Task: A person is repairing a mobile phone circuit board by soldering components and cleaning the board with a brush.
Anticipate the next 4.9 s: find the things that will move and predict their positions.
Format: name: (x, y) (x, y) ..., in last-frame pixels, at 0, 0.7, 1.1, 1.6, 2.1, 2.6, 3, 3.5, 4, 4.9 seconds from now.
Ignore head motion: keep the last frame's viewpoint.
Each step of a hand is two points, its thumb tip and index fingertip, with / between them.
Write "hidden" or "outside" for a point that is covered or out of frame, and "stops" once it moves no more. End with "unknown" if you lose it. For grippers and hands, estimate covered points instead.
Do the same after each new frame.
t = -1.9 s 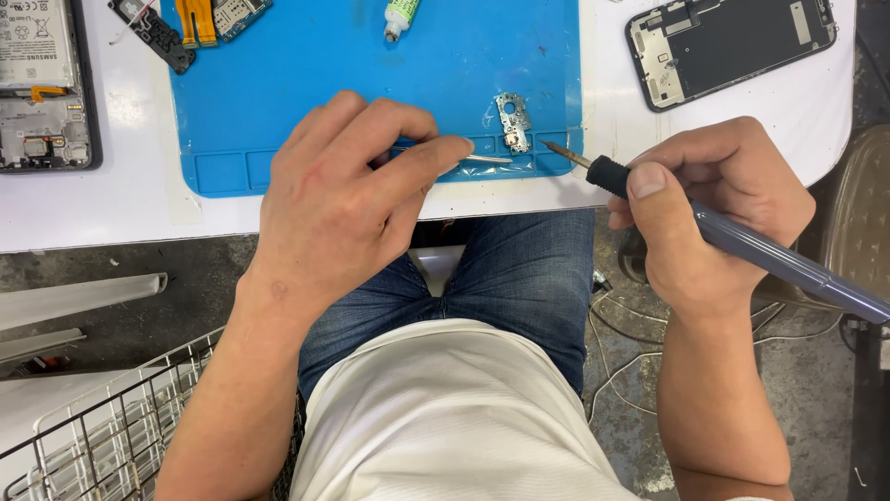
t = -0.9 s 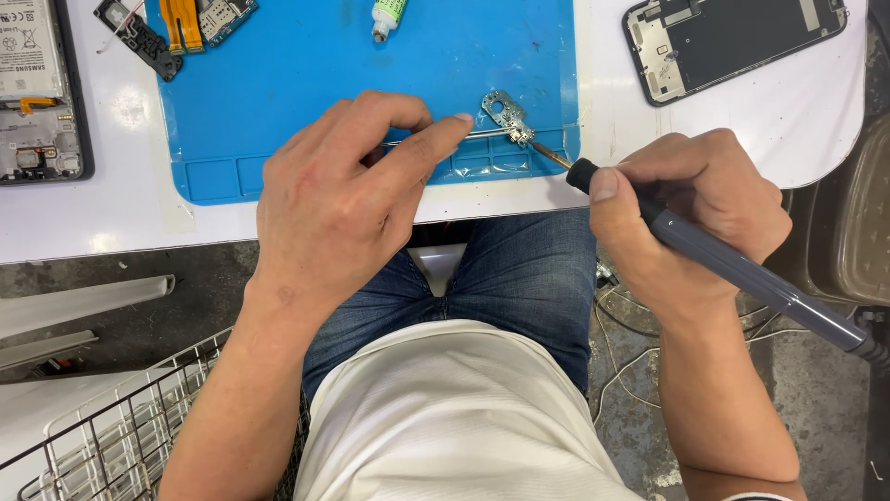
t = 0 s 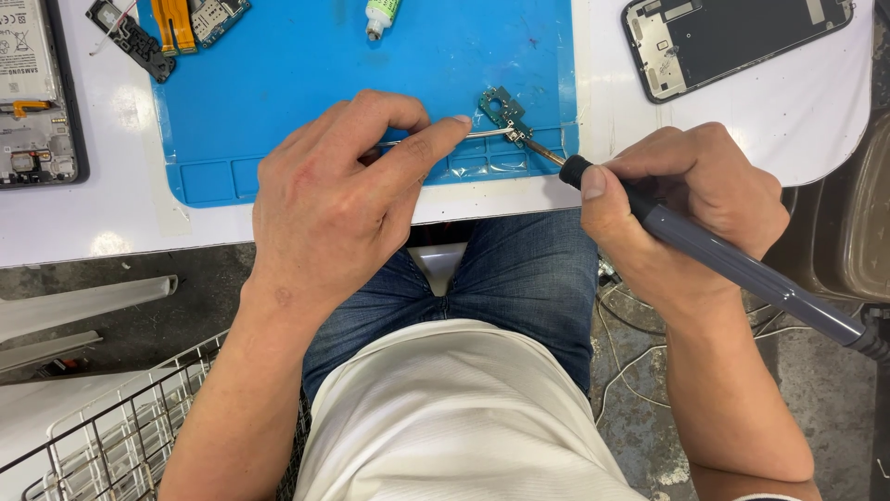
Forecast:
grey soldering iron: (698, 242) (693, 245) (722, 231) (722, 248) (702, 265) (687, 260) (686, 259) (684, 258) (686, 256) (712, 257)
blue-handled metal tweezers: (469, 135) (467, 135) (456, 109) (451, 100) (480, 125) stops
left hand: (411, 125)/(464, 126) (403, 127)/(462, 126) (420, 114)/(447, 95) (396, 92)/(438, 91) (403, 120)/(474, 119) (417, 119)/(477, 122) (420, 125)/(479, 124) (410, 119)/(477, 126) (409, 121)/(478, 119) (421, 123)/(480, 117)
right hand: (590, 162)/(620, 173) (586, 166)/(619, 175) (611, 163)/(648, 144) (616, 164)/(640, 177) (603, 163)/(637, 198) (597, 157)/(618, 189) (594, 157)/(613, 186) (592, 154)/(615, 186) (597, 152)/(616, 184) (623, 151)/(641, 189)

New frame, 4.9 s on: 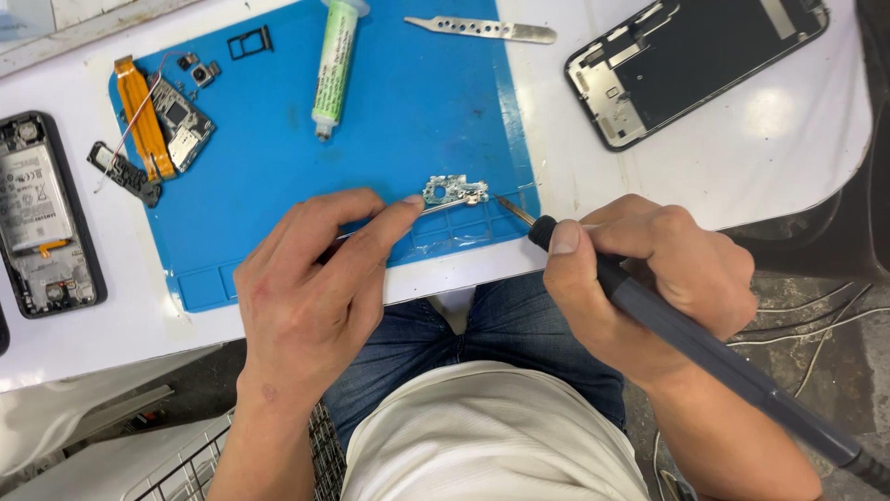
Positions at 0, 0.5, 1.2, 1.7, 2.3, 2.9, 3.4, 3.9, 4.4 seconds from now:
grey soldering iron: (673, 327) (697, 370) (676, 367) (688, 356) (655, 332) (674, 304) (686, 300) (854, 239) (834, 222)
blue-handled metal tweezers: (423, 212) (406, 206) (427, 236) (444, 198) (374, 219) (394, 242) (431, 157) (414, 161) (414, 161)
small charging port circuit board: (455, 191) (464, 191) (464, 197) (476, 180) (459, 198) stops
left hand: (359, 221)/(414, 207) (376, 212)/(400, 191) (370, 240)/(426, 226) (394, 213)/(442, 191) (328, 229)/(363, 216) (362, 236)/(381, 235) (378, 148)/(415, 153) (374, 151)/(402, 159) (387, 160)/(405, 152)
right hand: (564, 220)/(592, 254) (591, 274)/(613, 291) (596, 317)/(613, 310) (614, 299)/(632, 300) (574, 239)/(603, 247) (578, 218)/(622, 208) (597, 215)/(632, 216) (769, 128)/(801, 147) (722, 112)/(741, 169)

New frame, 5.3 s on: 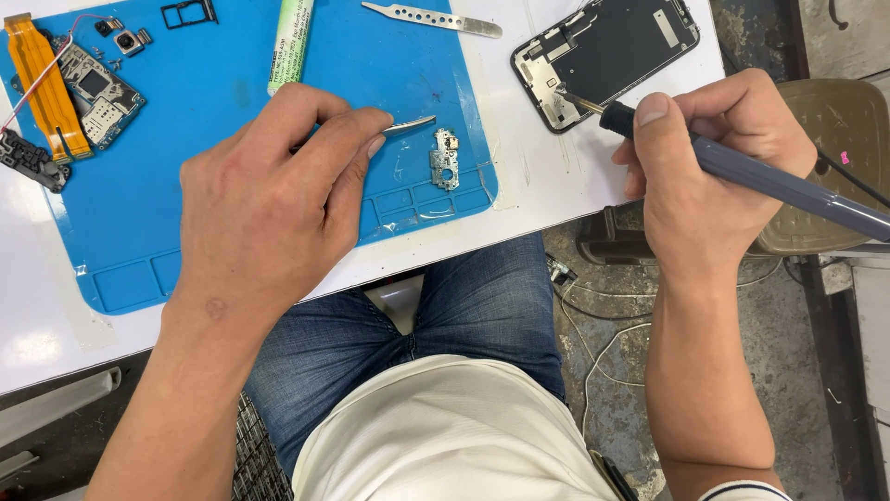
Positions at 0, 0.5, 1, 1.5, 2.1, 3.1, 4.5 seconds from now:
grey soldering iron: (734, 166) (734, 163) (738, 163) (761, 168) (619, 251) (604, 246) (581, 255)
blue-handled metal tweezers: (391, 128) (392, 128) (393, 128) (391, 132) (403, 139) stops
right hand: (653, 92)/(670, 135) (652, 83)/(666, 129) (651, 85)/(667, 130) (690, 102)/(697, 146) (545, 185)/(574, 188) (519, 183)/(553, 182) (504, 204)/(541, 191)

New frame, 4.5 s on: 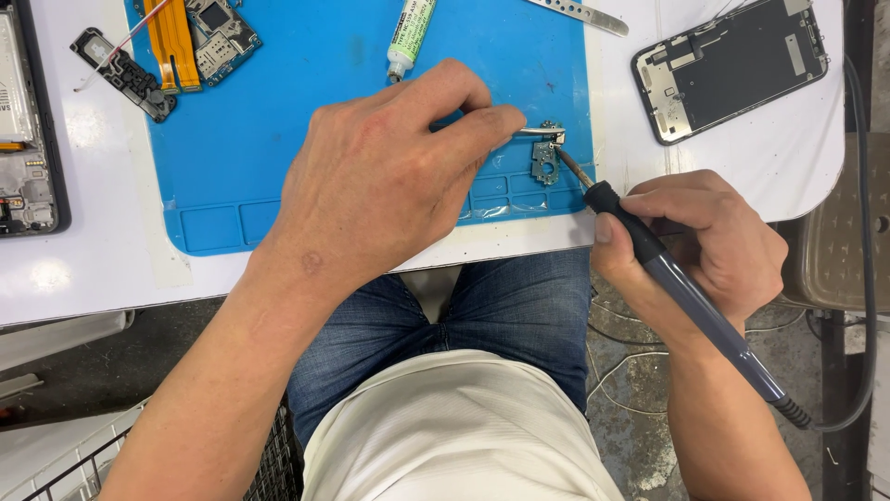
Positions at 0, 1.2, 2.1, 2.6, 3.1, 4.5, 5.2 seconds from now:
grey soldering iron: (673, 280) (684, 281) (843, 264) (861, 220) (852, 216) (853, 212) (868, 205)
left hand: (483, 125)/(512, 117) (482, 123)/(508, 123) (478, 129)/(507, 127) (459, 127)/(506, 130) (478, 129)/(510, 131) (478, 130)/(508, 129) (470, 129)/(503, 123)
right hand: (600, 214)/(636, 207) (604, 210)/(643, 203) (787, 172)/(786, 174) (789, 124)/(791, 174) (783, 120)/(785, 161) (784, 116)/(787, 159) (794, 115)/(792, 163)

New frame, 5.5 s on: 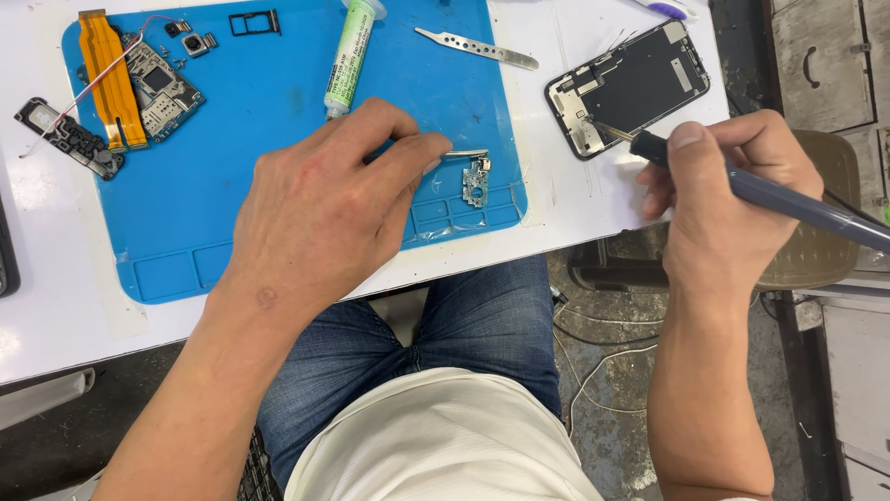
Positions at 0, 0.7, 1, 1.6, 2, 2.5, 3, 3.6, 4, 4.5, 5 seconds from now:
grey soldering iron: (756, 191) (769, 197) (676, 208) (660, 237) (666, 226) (665, 241) (641, 251) stops
right hand: (685, 121)/(692, 158) (698, 131)/(696, 170) (585, 143)/(598, 179) (578, 174)/(594, 185) (580, 160)/(593, 177) (584, 187)/(603, 188) (556, 201)/(576, 192) stops

